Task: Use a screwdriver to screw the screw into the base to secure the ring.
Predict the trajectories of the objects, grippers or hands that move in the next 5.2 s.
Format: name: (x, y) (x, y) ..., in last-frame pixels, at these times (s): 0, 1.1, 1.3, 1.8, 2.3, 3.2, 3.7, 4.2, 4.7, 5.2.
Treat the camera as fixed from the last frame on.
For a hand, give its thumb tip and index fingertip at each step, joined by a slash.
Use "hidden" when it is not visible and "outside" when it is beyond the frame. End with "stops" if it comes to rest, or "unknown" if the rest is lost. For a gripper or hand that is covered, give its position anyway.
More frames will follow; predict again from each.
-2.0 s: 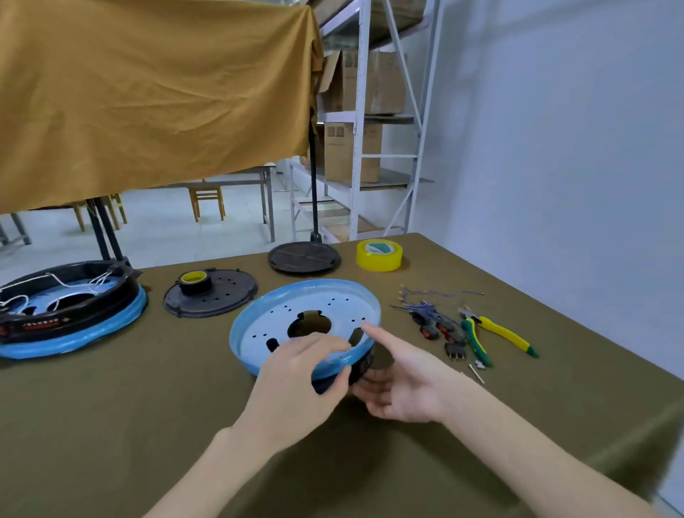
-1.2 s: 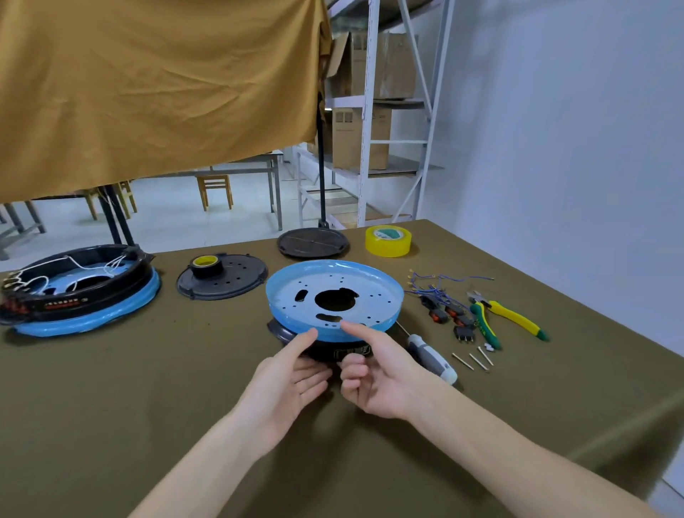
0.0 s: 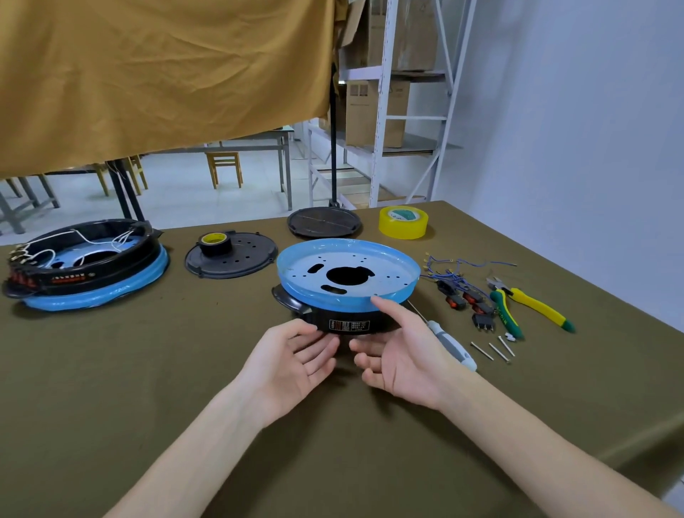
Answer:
round blue base with black ring: (347, 283) (355, 302) (362, 309) (365, 312) (368, 317) stops
long silver screw: (482, 350) hidden hidden (367, 279) (290, 298) (286, 298) (286, 300) (284, 296) (287, 300) hidden
left hand: (320, 331)/(330, 331) (305, 307)/(297, 319) (299, 309)/(299, 325) (295, 308)/(300, 316) (280, 311)/(301, 316) (285, 309)/(300, 305) (288, 308)/(299, 307) (289, 306)/(298, 309) stops
right hand: (364, 301)/(346, 336) (469, 338)/(462, 336) (475, 341)/(477, 339) (366, 264)/(367, 270) (296, 290)/(288, 291) (295, 301)/(290, 298) (290, 303)/(291, 305) (288, 299)/(294, 300) (292, 295)/(295, 300) (285, 296)/(292, 304)

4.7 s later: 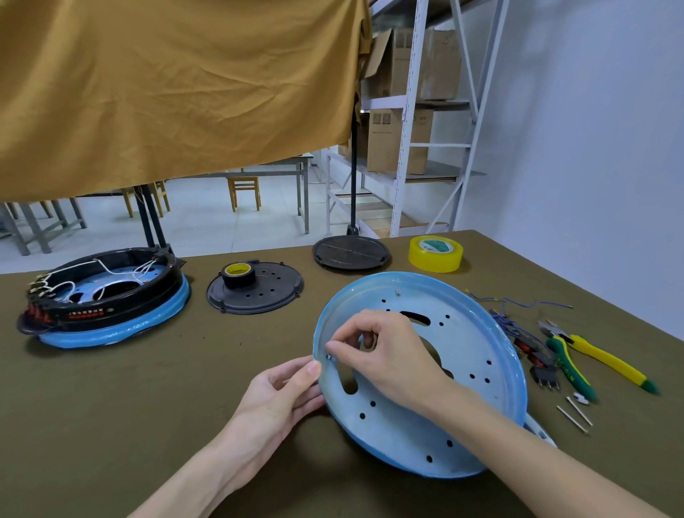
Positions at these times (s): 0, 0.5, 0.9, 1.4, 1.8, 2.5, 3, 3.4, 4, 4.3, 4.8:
round blue base with black ring: (421, 373) (420, 372) (420, 376) (420, 376) (421, 376) (407, 374) (399, 372) (400, 373) (405, 377) stops
gray and white screwdriver: (535, 428) (535, 428) (535, 428) (535, 428) (535, 428) (535, 428) (554, 457) (552, 311) (388, 262) (347, 263) (344, 262)
left hand: (323, 363)/(330, 359) (324, 362)/(331, 363) (333, 361)/(326, 369) (332, 363)/(323, 368) (332, 365)/(321, 367) (327, 356)/(306, 361) (317, 348)/(298, 357) (317, 348)/(298, 356) (323, 356)/(307, 365) (323, 358)/(300, 364) (324, 356)/(295, 360)
right hand: (330, 344)/(333, 351) (322, 346)/(329, 355) (323, 352)/(331, 354) (330, 355)/(328, 352) (329, 352)/(326, 351) (462, 305)/(463, 308) (500, 389)/(514, 384) (528, 314)/(536, 311) (386, 215)/(380, 225) (342, 221)/(339, 229) (337, 225)/(335, 231)

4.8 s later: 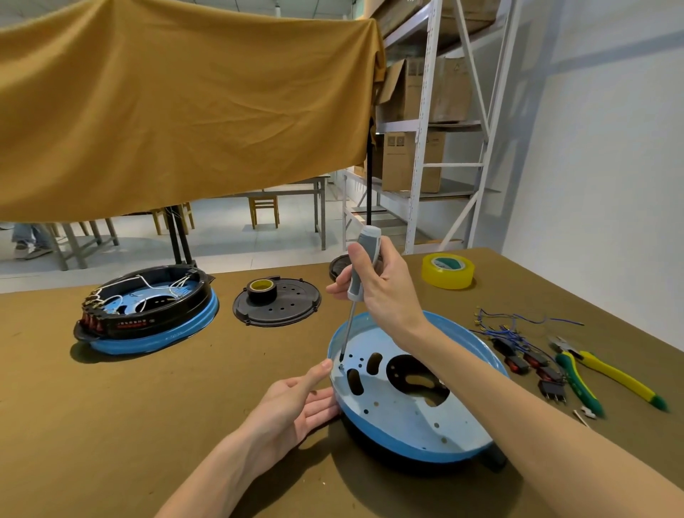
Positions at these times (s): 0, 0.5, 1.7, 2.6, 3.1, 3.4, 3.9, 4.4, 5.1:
gray and white screwdriver: (358, 280) (349, 281) (351, 298) (354, 297) (350, 298) (360, 298) (354, 296) (360, 301) (348, 299)
right hand: (352, 247)/(350, 252) (320, 259)/(341, 242) (334, 264)/(344, 261) (333, 271)/(345, 249) (337, 285)/(334, 256) (337, 274)/(358, 266) (346, 286)/(336, 259) (333, 277)/(344, 259) (348, 289)/(320, 272)

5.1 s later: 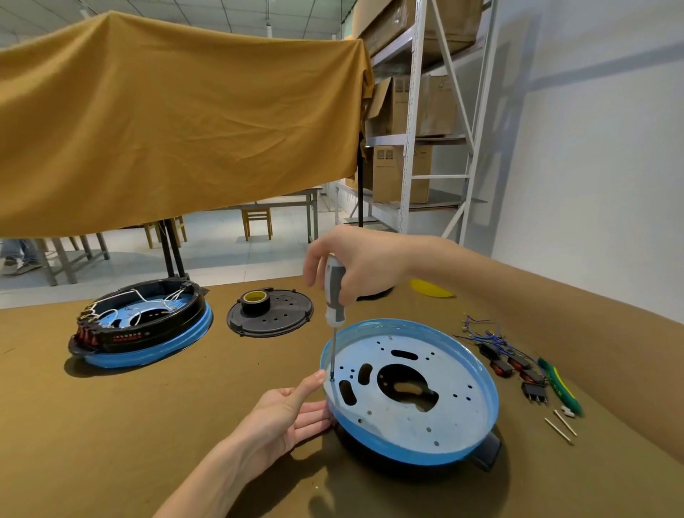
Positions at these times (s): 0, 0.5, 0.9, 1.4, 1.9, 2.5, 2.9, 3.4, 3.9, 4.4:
round blue base with black ring: (409, 394) (410, 393) (411, 395) (412, 399) (414, 405) (411, 403) (411, 403) (413, 406) (412, 406) (415, 411)
gray and white screwdriver: (336, 308) (342, 309) (336, 309) (336, 313) (341, 317) (345, 320) (341, 321) (345, 320) stops
long silver screw: (331, 380) (332, 380) (332, 381) (332, 388) (334, 397) stops
left hand: (334, 378)/(299, 381) (334, 377)/(301, 381) (333, 376)/(303, 382) (329, 389)/(306, 397) (334, 394)/(312, 390) (331, 391)/(308, 389) stops
right hand: (337, 299)/(310, 283) (328, 288)/(331, 275) (340, 300)/(315, 282) (311, 290)/(330, 277) (328, 300)/(330, 282) (331, 300)/(326, 267) (324, 301)/(329, 281) (317, 288)/(351, 289) (328, 302)/(326, 278) (318, 294)/(348, 294)

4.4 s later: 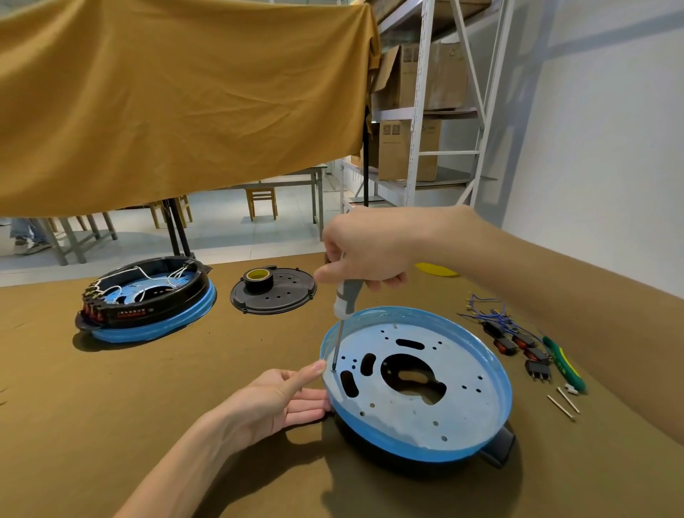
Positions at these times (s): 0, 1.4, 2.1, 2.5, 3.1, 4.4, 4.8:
gray and white screwdriver: (345, 301) (339, 295) (336, 296) (341, 298) (346, 302) (357, 301) (463, 286)
left hand: (331, 368)/(309, 369) (329, 367)/(310, 372) (330, 366)/(308, 369) (330, 367)/(311, 371) (331, 366)/(303, 368) (329, 361)/(303, 366) (319, 343)/(331, 376)
right hand: (318, 270)/(349, 269) (322, 278)/(322, 257) (325, 280)/(330, 263) (324, 276)/(342, 267) (314, 275)/(344, 270) (343, 291)/(348, 270) (446, 285)/(453, 286)

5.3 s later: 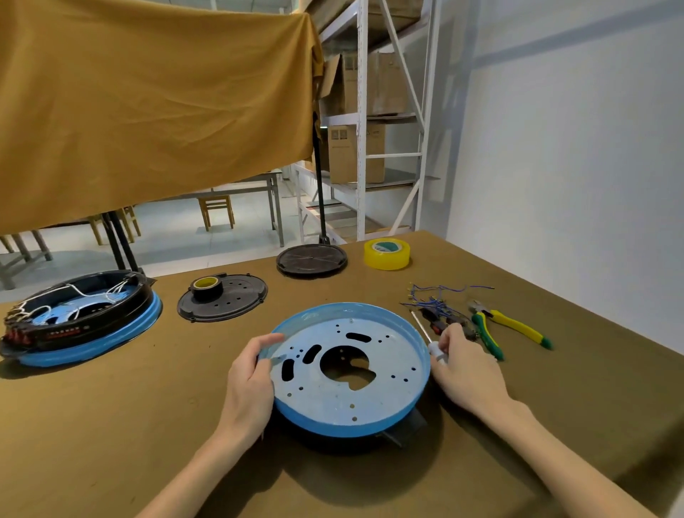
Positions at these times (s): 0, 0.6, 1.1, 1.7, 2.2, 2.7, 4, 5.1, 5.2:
round blue base with black ring: (347, 372) (339, 348) (340, 348) (342, 345) (343, 345) (309, 296) (336, 359) (350, 369) (351, 367)
gray and white screwdriver: (434, 348) (431, 372) (431, 372) (431, 372) (431, 372) (431, 372) (431, 372) hidden hidden
long silver screw: hidden hidden (445, 332) (353, 339) (359, 331) (409, 300) hidden hidden hidden
left hand: (268, 357)/(287, 337) (285, 340)/(286, 327) (286, 341)/(275, 316) (299, 353)/(286, 334) (331, 395)/(313, 381) (297, 317)/(284, 328) (267, 343)/(278, 359) (275, 347)/(281, 326) (279, 350)/(287, 329)
right hand: (430, 344)/(442, 347) (479, 368)/(477, 369) (455, 335)/(445, 328) (360, 331)/(357, 329) (363, 315)/(364, 313) (410, 274)/(408, 275) (511, 350)/(499, 352) (314, 319)/(307, 318) (299, 324)/(290, 323)

